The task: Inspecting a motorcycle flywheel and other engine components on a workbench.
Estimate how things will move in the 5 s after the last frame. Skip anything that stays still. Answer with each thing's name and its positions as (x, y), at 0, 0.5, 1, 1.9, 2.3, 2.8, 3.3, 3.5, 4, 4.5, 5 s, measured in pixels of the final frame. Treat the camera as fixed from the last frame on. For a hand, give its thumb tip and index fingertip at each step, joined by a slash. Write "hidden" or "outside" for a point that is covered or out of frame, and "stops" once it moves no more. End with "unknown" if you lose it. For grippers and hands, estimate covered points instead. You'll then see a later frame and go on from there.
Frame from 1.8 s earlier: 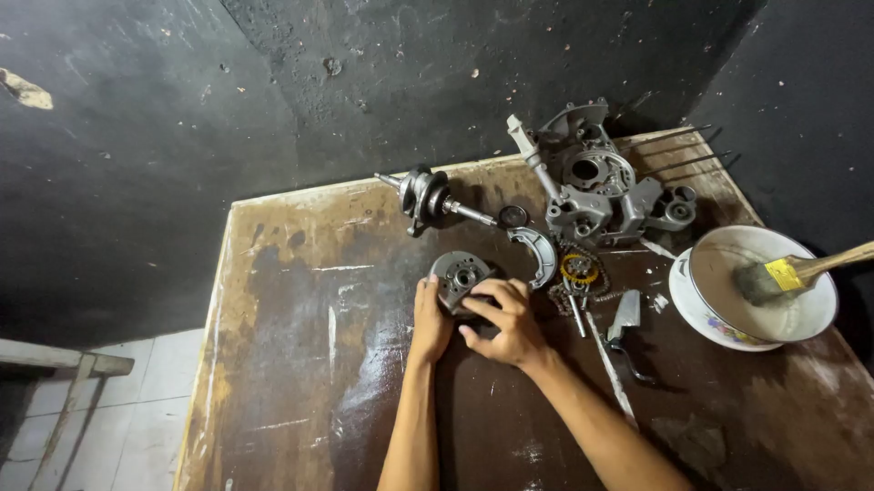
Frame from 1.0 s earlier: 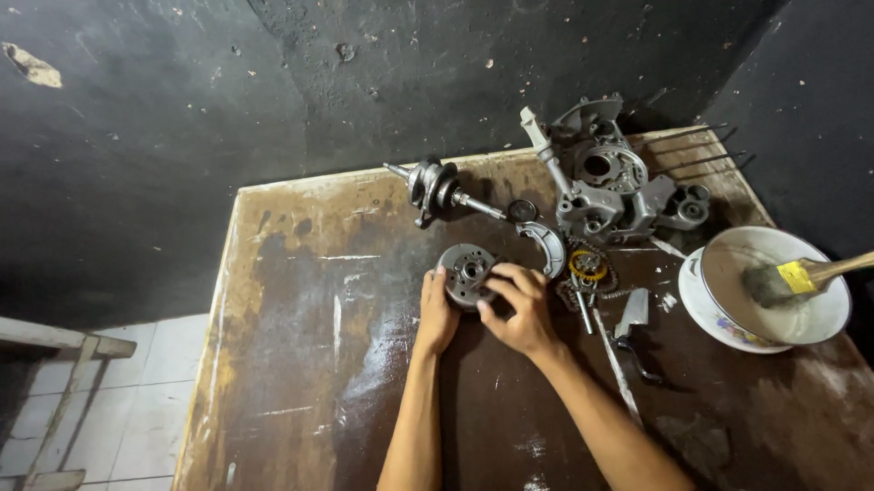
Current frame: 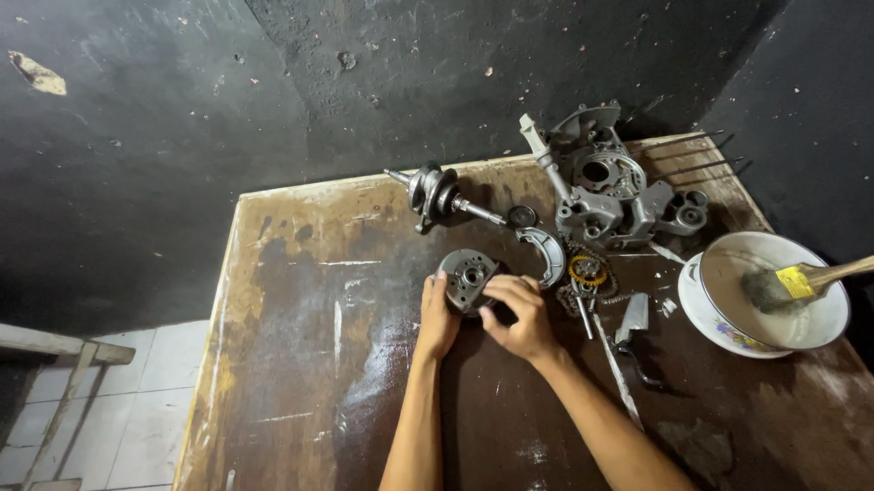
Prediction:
right hand: (484, 308)/(484, 294) (496, 301)/(491, 289) (496, 300)/(490, 291) (477, 314)/(479, 297) (489, 298)/(495, 280) (487, 298)/(491, 281) (483, 302)/(485, 290) (475, 313)/(480, 294) (476, 315)/(479, 297) (489, 297)/(492, 283) (488, 296)/(494, 277)

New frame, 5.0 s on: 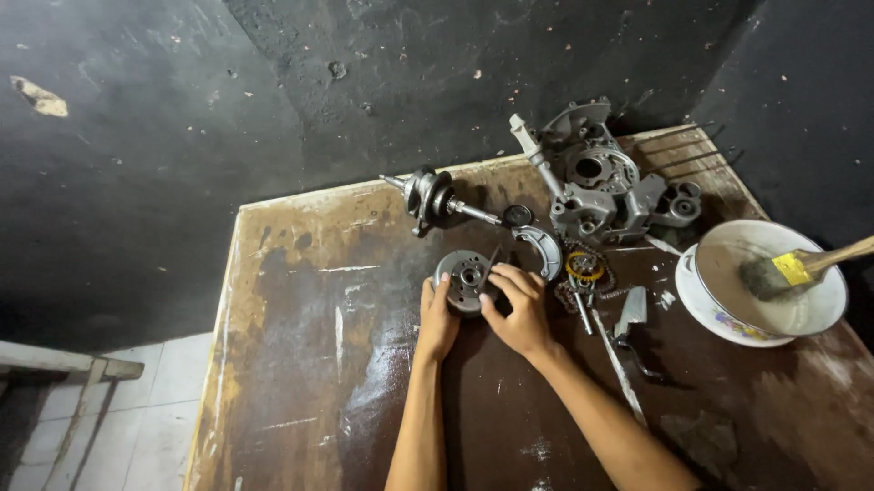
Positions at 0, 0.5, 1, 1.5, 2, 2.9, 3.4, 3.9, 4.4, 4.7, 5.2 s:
right hand: (485, 297)/(490, 278) (476, 309)/(485, 283) (475, 313)/(485, 289) (482, 303)/(487, 290) (480, 302)/(489, 283) (473, 317)/(484, 295) (471, 317)/(484, 291) (475, 312)/(485, 285) stops

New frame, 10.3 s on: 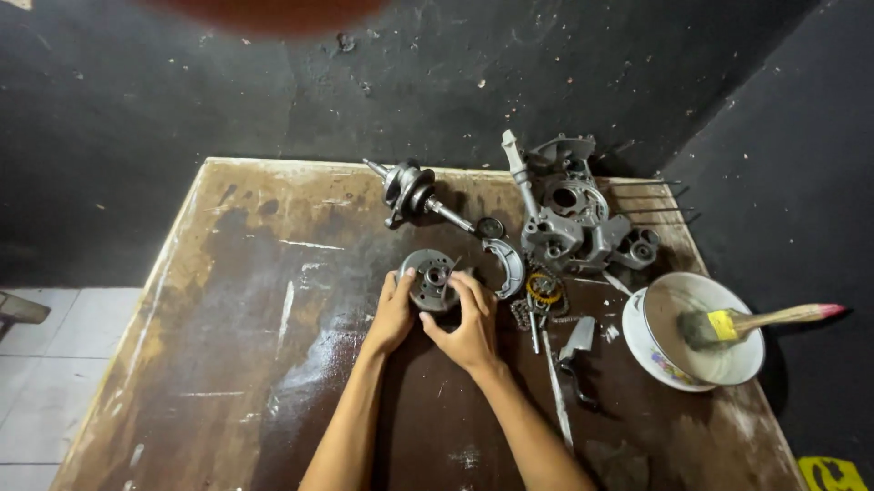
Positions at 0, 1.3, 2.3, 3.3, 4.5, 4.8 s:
dark piece of sandpaper: (453, 282) (458, 280) (450, 295) (456, 285) (449, 301) (443, 309)
right hand: (426, 314)/(449, 279) (428, 314)/(455, 274) (431, 314)/(451, 295) (429, 313)/(454, 282) (430, 319)/(447, 293) (430, 322)/(446, 303)

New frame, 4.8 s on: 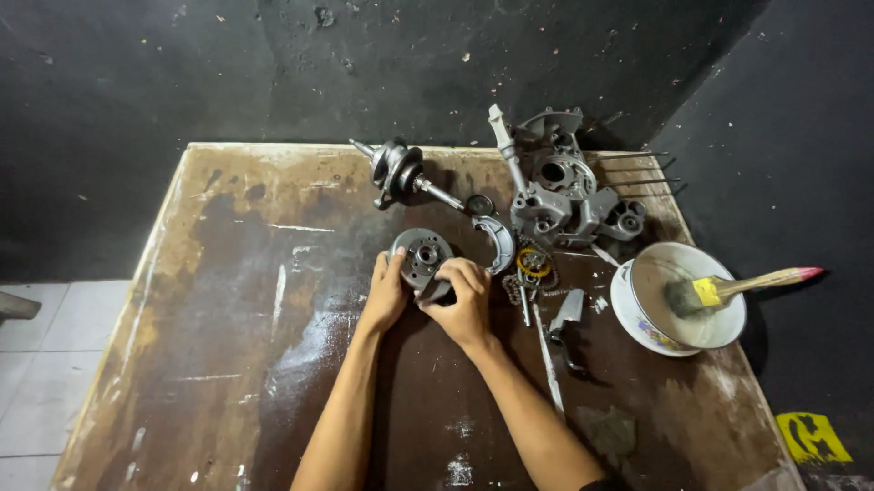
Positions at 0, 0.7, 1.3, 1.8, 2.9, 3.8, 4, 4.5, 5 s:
right hand: (422, 298)/(437, 279) (418, 296)/(437, 265) (419, 296)/(442, 263) (417, 303)/(433, 272) (418, 297)/(438, 266) (412, 306)/(435, 267) (415, 305)/(431, 274) (415, 301)/(438, 267) (420, 299)/(446, 258)

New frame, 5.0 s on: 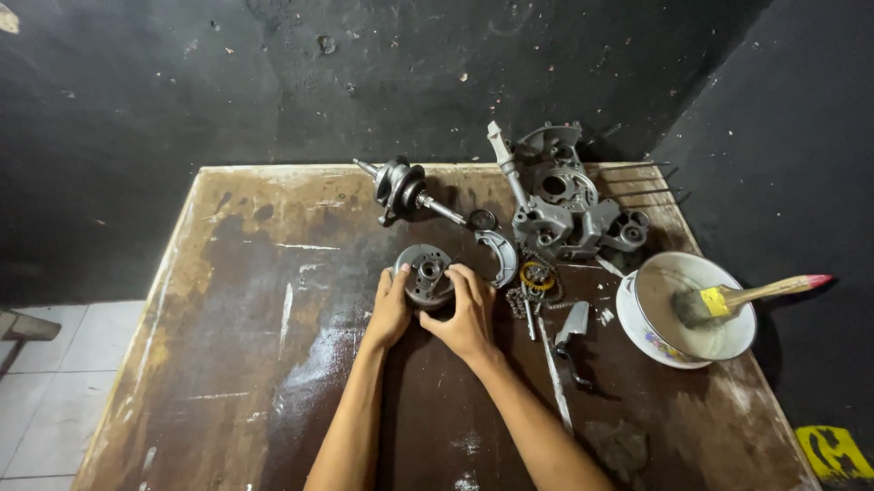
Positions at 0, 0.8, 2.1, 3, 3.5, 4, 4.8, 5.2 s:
dark piece of sandpaper: (447, 285) (447, 288) (443, 293) (446, 282) (447, 283) (446, 283) (425, 293) (443, 289)
right hand: (423, 313)/(448, 272) (420, 313)/(447, 272) (421, 318)/(444, 279) (418, 314)/(444, 273) (421, 312)/(448, 267) (418, 309)/(446, 269) (412, 314)/(431, 282) (427, 305)/(441, 282)

